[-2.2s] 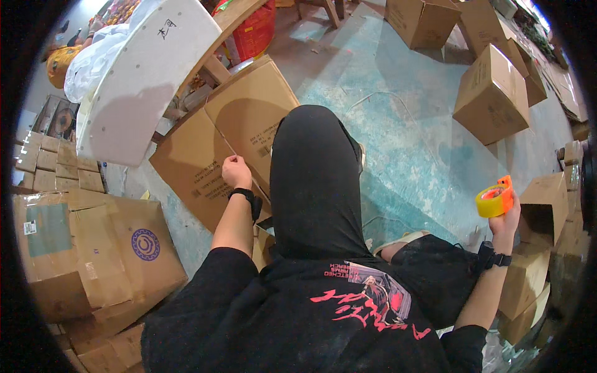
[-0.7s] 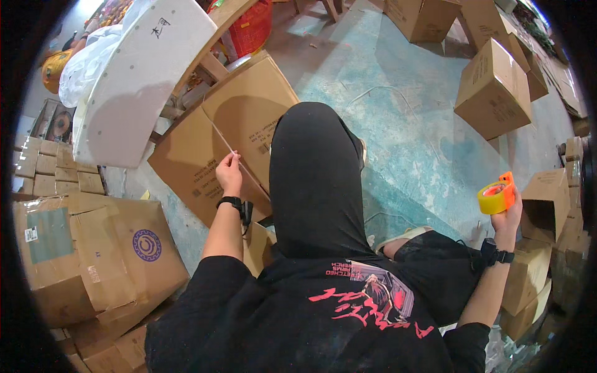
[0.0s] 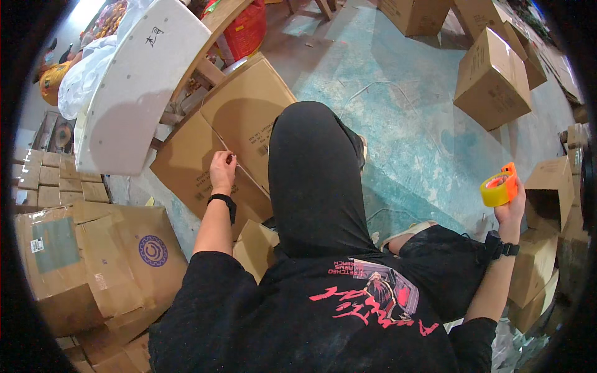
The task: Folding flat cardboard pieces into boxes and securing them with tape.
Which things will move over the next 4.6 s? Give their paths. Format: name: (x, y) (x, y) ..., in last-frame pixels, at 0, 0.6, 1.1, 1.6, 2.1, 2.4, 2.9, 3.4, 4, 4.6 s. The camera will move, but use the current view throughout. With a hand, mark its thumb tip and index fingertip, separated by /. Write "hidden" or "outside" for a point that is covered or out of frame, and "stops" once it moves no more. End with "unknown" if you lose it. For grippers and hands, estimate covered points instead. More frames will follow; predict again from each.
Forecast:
thin translucent plastic strap: (229, 150) (228, 151) (226, 153) (221, 143) (204, 123) (201, 111) (273, 119) (457, 268) (345, 5) hidden
left hand: (235, 156)/(230, 152) (232, 157)/(229, 156) (228, 156)/(227, 156) (216, 144)/(216, 145) (191, 129)/(196, 128) (194, 119)/(191, 120) (401, 134)/(426, 122) (392, 265)/(401, 245) (347, 8)/outside unknown

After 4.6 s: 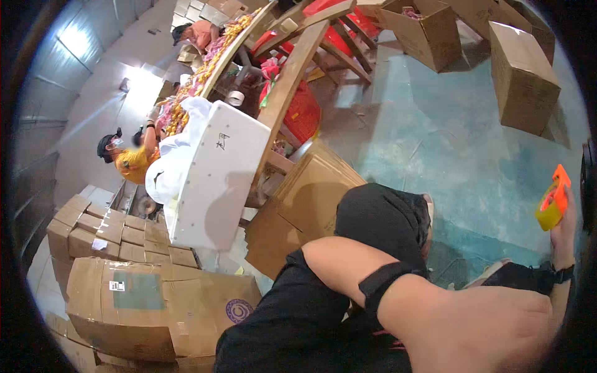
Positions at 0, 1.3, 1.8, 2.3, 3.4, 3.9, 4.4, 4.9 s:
orange tape dispenser with yellowish tape roll: (553, 201) (533, 195) (537, 194) (539, 191) (541, 191) (550, 194) (565, 192) (581, 165)
brown cardboard box: (298, 213) (298, 213) (298, 213) (298, 213) (291, 235) (395, 45) (500, 88) (511, 169)
right hand: (564, 186)/(556, 182) (535, 182)/(528, 178) (547, 181)/(540, 178) (559, 175)/(548, 172) (558, 172)/(547, 166) (567, 176)/(556, 167) (577, 185)/(571, 176) (570, 179)/(581, 169)

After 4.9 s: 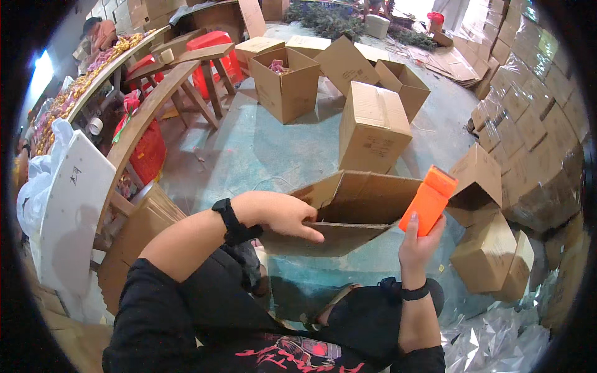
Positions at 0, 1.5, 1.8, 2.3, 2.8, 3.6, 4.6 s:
orange tape dispenser with yellowish tape roll: (428, 200) (381, 250) (357, 238) (341, 239) (352, 235) (378, 142) (360, 204)
brown cardboard box: (340, 213) (318, 212) (320, 212) (327, 206) (327, 200) (317, 206) (326, 211)
left hand: (321, 239)/(305, 226) (281, 170)/(274, 165) (311, 188)/(295, 186) (278, 265)/(283, 251) (290, 252)/(291, 241) (295, 237)/(297, 209) (305, 176)/(287, 176)
right hand: (413, 214)/(429, 204) (386, 255)/(389, 252) (354, 239)/(369, 240) (331, 237)/(353, 241) (349, 228)/(362, 238) (369, 160)/(379, 151) (353, 216)/(369, 209)

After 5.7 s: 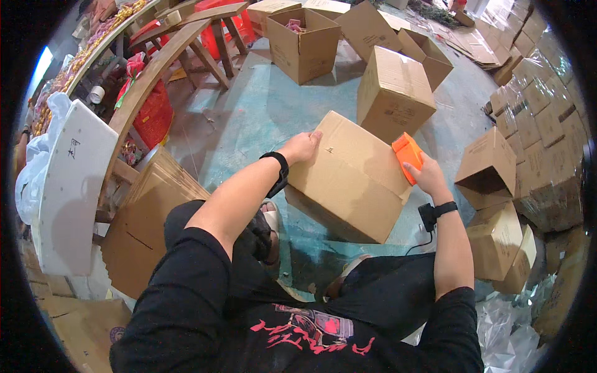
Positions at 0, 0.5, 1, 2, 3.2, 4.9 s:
orange tape dispenser with yellowish tape roll: (409, 157) (370, 155) (380, 160) (369, 164) (360, 174) (417, 204)
brown cardboard box: (349, 179) (347, 181) (338, 204) (338, 204) (356, 194) (351, 182)
left hand: (321, 132)/(318, 139) (323, 132)/(319, 141) (369, 135)/(365, 143) (309, 123)/(303, 128) (327, 141)/(313, 156) (315, 130)/(307, 147)
right hand: (408, 164)/(420, 157) (383, 151)/(373, 151) (391, 162)/(384, 155) (367, 158)/(368, 159) (353, 167)/(368, 168) (410, 196)/(418, 198)

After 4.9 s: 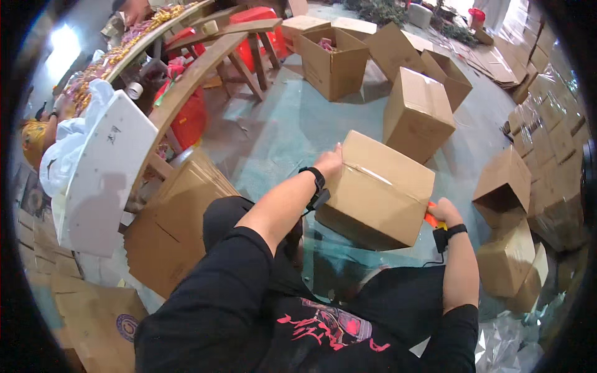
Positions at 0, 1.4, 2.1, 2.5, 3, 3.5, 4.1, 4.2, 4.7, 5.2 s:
orange tape dispenser with yellowish tape roll: (434, 216) (421, 256) (424, 255) (416, 263) (398, 266) (406, 255) (446, 223) (450, 223) (439, 222) (431, 227)
brown cardboard box: (375, 191) (407, 189) (403, 187) (403, 187) (403, 194) (408, 185) (401, 171) (403, 171) (370, 175) (388, 177)
left hand: (343, 143)/(334, 158) (377, 165)/(372, 187) (349, 145)/(342, 153) (340, 171)/(330, 168) (355, 155)/(348, 155) (397, 225)/(388, 194) (360, 169)/(353, 156) (357, 164)/(354, 152) (309, 121)/(306, 120) (363, 152)/(346, 138)
right hand: (427, 208)/(434, 211) (427, 260)/(428, 257) (428, 252)/(426, 262) (416, 253)/(422, 267) (394, 258)/(412, 265) (405, 253)/(415, 258) (449, 216)/(454, 229) (454, 217)/(459, 231) (445, 216)/(450, 227) (433, 222)/(441, 234)

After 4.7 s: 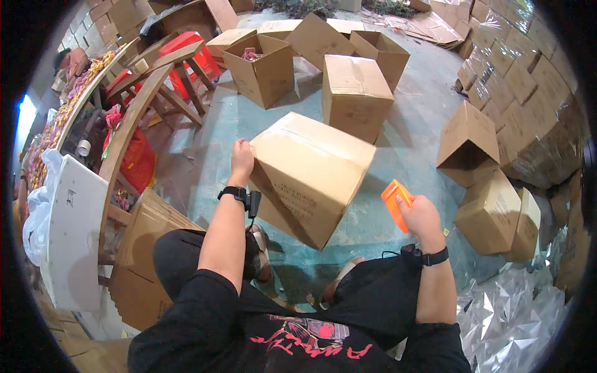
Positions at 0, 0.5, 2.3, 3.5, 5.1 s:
orange tape dispenser with yellowish tape roll: (397, 204) (391, 211) (380, 201) (364, 227) (345, 226)
brown cardboard box: (312, 175) (327, 173) (300, 160) (308, 172) (285, 156)
left hand: (242, 138)/(241, 137) (300, 154)/(281, 145) (243, 179)/(243, 182) (279, 166)/(270, 168) (248, 209)/(242, 215)
right hand: (402, 197)/(412, 207) (391, 206)/(405, 216) (375, 202)/(401, 204) (358, 216)/(371, 219) (333, 228)/(349, 223)

